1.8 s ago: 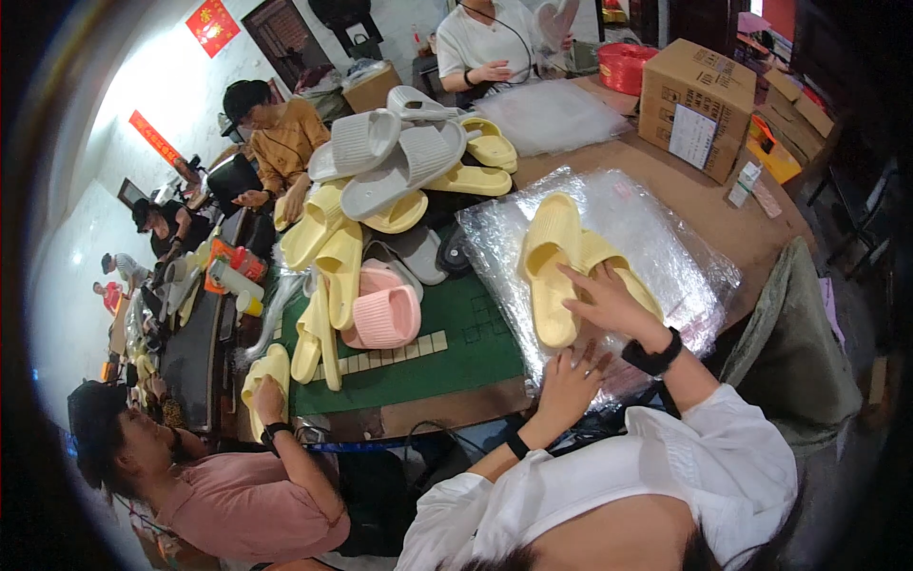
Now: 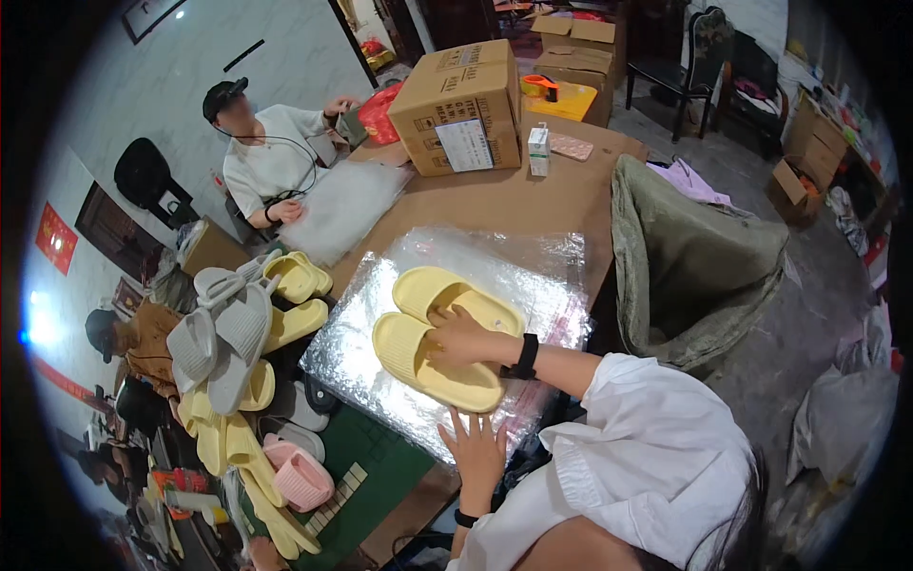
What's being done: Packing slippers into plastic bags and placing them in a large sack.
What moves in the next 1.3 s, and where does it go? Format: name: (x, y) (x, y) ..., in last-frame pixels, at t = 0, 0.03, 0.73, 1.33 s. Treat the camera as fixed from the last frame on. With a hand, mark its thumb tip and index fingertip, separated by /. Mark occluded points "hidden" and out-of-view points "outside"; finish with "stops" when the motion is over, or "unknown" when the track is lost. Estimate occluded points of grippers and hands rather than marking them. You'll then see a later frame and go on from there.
pair of yellow slippers: (445, 335) (443, 335) (539, 423) (508, 341)
left hand: (504, 429)/(485, 409) (504, 429)/(482, 410) (430, 399)/(427, 395) (489, 402)/(473, 384)
right hand: (437, 356)/(433, 338) (435, 358)/(433, 339) (602, 390)/(549, 403) (542, 332)/(536, 325)

